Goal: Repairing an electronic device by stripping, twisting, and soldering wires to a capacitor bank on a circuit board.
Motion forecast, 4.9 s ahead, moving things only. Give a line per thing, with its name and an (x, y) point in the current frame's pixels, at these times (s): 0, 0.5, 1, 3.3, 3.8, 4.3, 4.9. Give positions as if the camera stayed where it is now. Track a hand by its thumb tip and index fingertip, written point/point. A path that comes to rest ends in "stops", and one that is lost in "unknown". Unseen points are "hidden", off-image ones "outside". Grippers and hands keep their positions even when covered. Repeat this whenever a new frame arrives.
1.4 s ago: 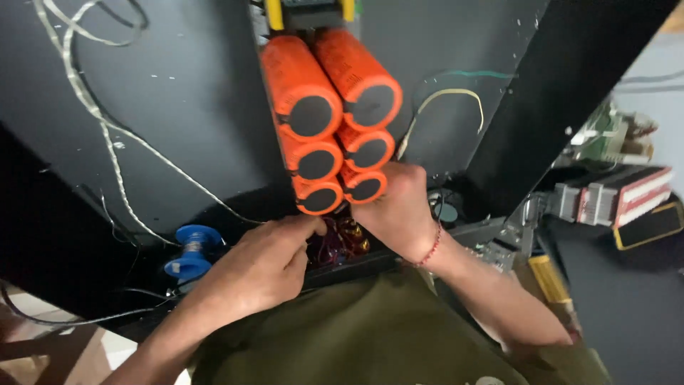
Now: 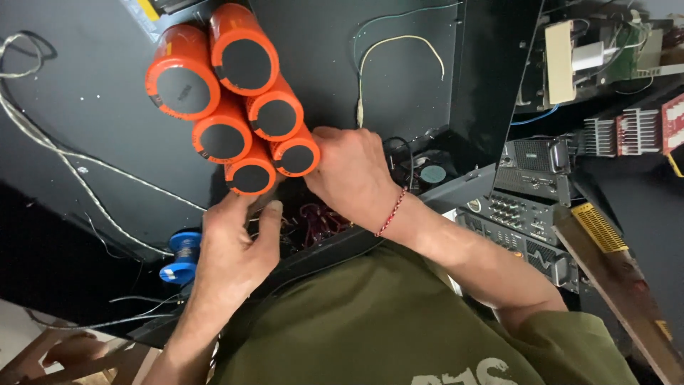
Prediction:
blue-handled wire cutters: hidden hidden hidden outside outside outside (344, 181)
left hand: (274, 203)/(282, 164) (269, 199)/(263, 172) (245, 183)/(264, 194) unknown
right hand: (322, 143)/(326, 169) (301, 158)/(302, 174) (309, 169)/(301, 164) outside/(581, 3) outside outside (364, 194)/(360, 159)

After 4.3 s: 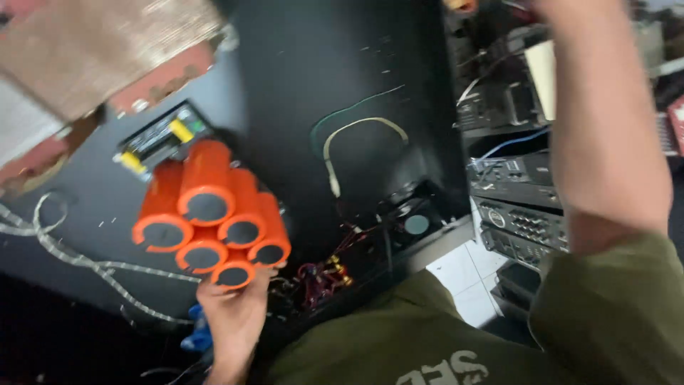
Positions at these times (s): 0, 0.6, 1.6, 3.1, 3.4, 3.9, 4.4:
blue-handled wire cutters: (398, 73) (311, 275) (312, 242) (341, 230) stops
left hand: (274, 257)/(262, 256) (268, 256)/(268, 284) (258, 256)/(270, 262) (270, 248)/(255, 247) (263, 240)/(247, 231) (268, 251)/(245, 232) (250, 248)/(233, 227)
right hand: (553, 43)/(540, 33) (344, 269)/(336, 239) (330, 242)/(355, 230) (304, 241)/(288, 244) (320, 267)/(267, 249) (318, 255)/(269, 264) (316, 251)/(280, 262)

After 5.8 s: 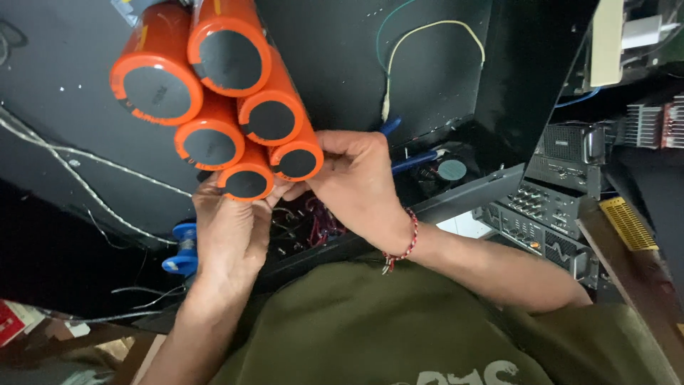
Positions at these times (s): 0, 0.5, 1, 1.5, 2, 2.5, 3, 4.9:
black insulated wire: hidden hidden hidden hidden (213, 233) (195, 256) (148, 233) (362, 175)
left hand: (287, 174)/(269, 154) (278, 172)/(255, 162) (255, 164)/(252, 163) (275, 177)/(266, 175) (198, 237)/(204, 213) (199, 271)/(201, 236) (100, 237)/(116, 216) (350, 182)/(369, 158)
right hand: (283, 158)/(277, 150) (357, 156)/(343, 142) (325, 171)/(312, 170) (313, 160)/(320, 173) (326, 188)/(306, 191) (403, 173)/(413, 198) (351, 138)/(348, 149) outside

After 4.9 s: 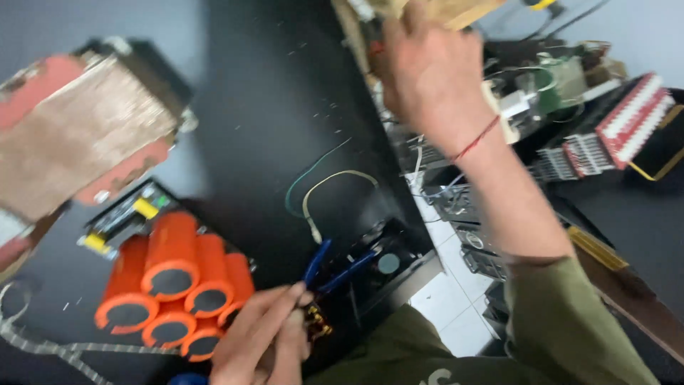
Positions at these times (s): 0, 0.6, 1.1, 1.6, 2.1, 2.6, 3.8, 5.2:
orange and black scissors: (376, 51) (410, 294) (362, 313) (363, 317) (363, 315) (368, 310) (361, 323) (327, 355)
black insulated wire: (302, 302) (334, 290) (337, 306) (341, 308) (344, 302) (347, 299) (340, 309) (296, 330)
left hand: (294, 311)/(305, 286) (331, 302)/(334, 273) (334, 316)/(333, 286) (343, 323)/(353, 303) (342, 320)/(355, 303) (342, 318)/(354, 316) (340, 327)/(354, 332) (300, 348)/(300, 328)
right hand: (381, 51)/(403, 41) (429, 304)/(403, 264) (381, 344)/(376, 275) (363, 344)/(363, 279) (369, 330)/(368, 284) (396, 325)/(384, 291) (373, 336)/(362, 301) outside/(311, 358)

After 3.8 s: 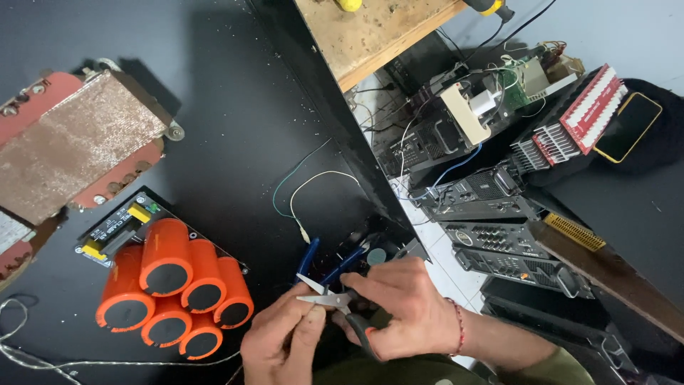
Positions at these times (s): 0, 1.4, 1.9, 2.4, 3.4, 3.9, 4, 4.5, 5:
orange and black scissors: (344, 304) (313, 334) (318, 329) (582, 171) (338, 257) (305, 285) (325, 257) (327, 268) (319, 323)
black insulated wire: (324, 294) (283, 317) (300, 316) (304, 321) outside outside (239, 379) (290, 325) (262, 369)
left hand: (325, 309)/(339, 315) (288, 333)/(288, 315) (298, 327)/(305, 323) (305, 336)/(310, 335) outside/(210, 358) outside/(234, 379) outside/(227, 366) (294, 308)/(295, 295) (289, 318)/(291, 310)
right hand: (356, 316)/(344, 283) outside/(299, 340) (331, 376)/(308, 329) (517, 153)/(549, 121) (328, 290)/(324, 253) (303, 304)/(296, 282) (302, 299)/(300, 275) (314, 291)/(307, 274) (311, 361)/(319, 296)

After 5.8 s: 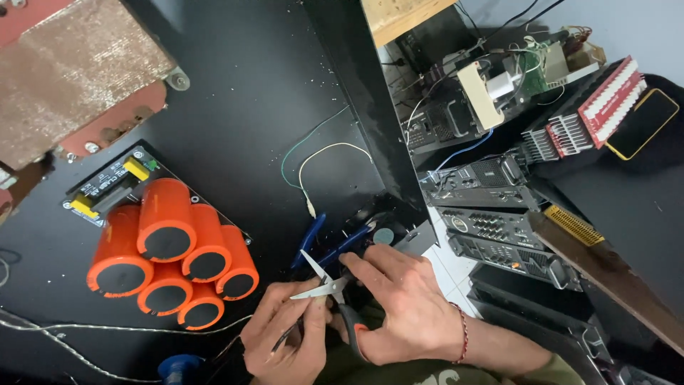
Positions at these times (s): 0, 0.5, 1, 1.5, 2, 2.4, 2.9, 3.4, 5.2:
black insulated wire: (291, 329) (285, 326) (284, 321) (273, 313) (274, 303) (265, 316) (270, 295) (272, 308) (292, 331)
left hand: (321, 297)/(320, 289) (314, 293)/(317, 289) (318, 292)/(318, 287) (310, 302)/(324, 298) (310, 298)/(323, 302) (308, 299)/(319, 291) (303, 297)/(316, 316) (306, 299)/(317, 305) (318, 303)/(321, 298)
right hand: (353, 318)/(342, 255) (357, 313)/(342, 258) (369, 299)/(358, 265) (354, 301)/(334, 251) (361, 289)/(352, 258) (360, 308)/(333, 257) (358, 299)/(332, 246) (359, 297)/(346, 263) (627, 207)/(634, 175)

